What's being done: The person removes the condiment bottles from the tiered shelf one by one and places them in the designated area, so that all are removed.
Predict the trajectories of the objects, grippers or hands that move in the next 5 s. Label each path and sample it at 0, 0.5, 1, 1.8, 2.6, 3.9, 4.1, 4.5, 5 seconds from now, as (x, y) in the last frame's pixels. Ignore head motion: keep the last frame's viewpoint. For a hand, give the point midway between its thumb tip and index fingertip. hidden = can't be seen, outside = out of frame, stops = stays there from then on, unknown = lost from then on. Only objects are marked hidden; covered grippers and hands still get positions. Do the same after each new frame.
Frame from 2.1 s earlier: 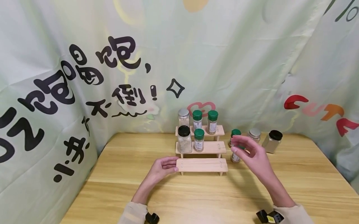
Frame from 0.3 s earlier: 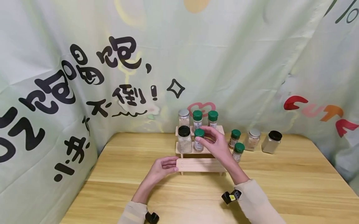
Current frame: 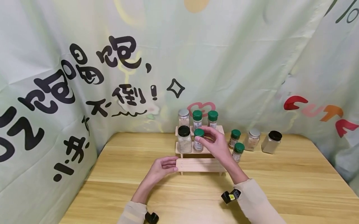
green-capped spice bottle: (199, 140) (200, 140) (209, 147) (230, 150) (256, 145) (254, 154) stops
right hand: (201, 134) (202, 135) (211, 140) (234, 143) (263, 140) (261, 147) (261, 148) (263, 148) (264, 146)

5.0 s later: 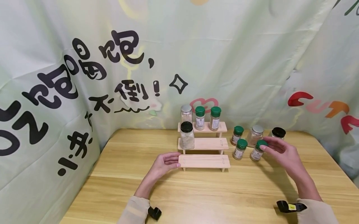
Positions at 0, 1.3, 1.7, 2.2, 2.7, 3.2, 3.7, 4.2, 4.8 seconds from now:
black-lidded glass jar: (187, 135) (187, 135) (187, 135) (187, 135) (187, 135) (188, 136) (187, 136) (189, 139) (201, 141)
right hand: (268, 143) (243, 140) (225, 137) (208, 131) (196, 128) (190, 128) (189, 128) (191, 131) (204, 133)

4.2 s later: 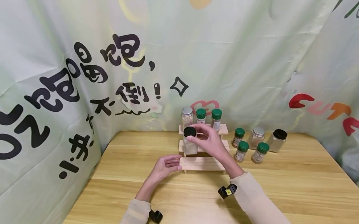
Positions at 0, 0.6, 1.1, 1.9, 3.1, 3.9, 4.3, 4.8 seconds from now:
black-lidded glass jar: (190, 141) (202, 144) (215, 147) (237, 151) (267, 152) (288, 153) (286, 154) (283, 156)
right hand: (192, 133) (205, 135) (219, 139) (242, 142) (278, 144) (299, 144) (298, 146) (294, 149)

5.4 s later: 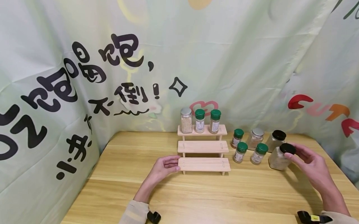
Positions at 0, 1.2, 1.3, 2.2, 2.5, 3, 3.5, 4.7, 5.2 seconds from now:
green-capped spice bottle: (215, 121) (215, 121) (215, 121) (215, 121) (215, 121) (215, 121) (214, 121) (221, 128) (227, 138)
right hand: (292, 149) (283, 142) (279, 142) (245, 126) (237, 120) (225, 114) (218, 113) (225, 120) (232, 129)

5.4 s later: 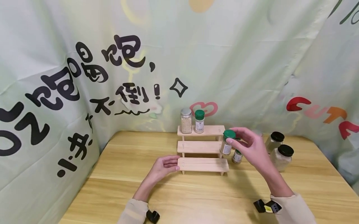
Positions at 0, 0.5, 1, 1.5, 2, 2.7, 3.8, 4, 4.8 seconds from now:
green-capped spice bottle: (227, 143) (234, 152) (240, 160) (243, 163) (243, 166) stops
right hand: (233, 135) (239, 146) (246, 155) (248, 159) (248, 162) (250, 163) (249, 156) (244, 153) (230, 138)

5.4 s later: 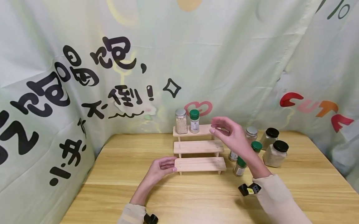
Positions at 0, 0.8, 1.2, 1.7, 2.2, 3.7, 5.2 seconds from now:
green-capped spice bottle: (195, 121) (195, 121) (194, 121) (194, 121) (195, 122) (226, 140) (259, 159)
right hand: (215, 125) (205, 114) (200, 113) (196, 112) (197, 113) (229, 132) (267, 151)

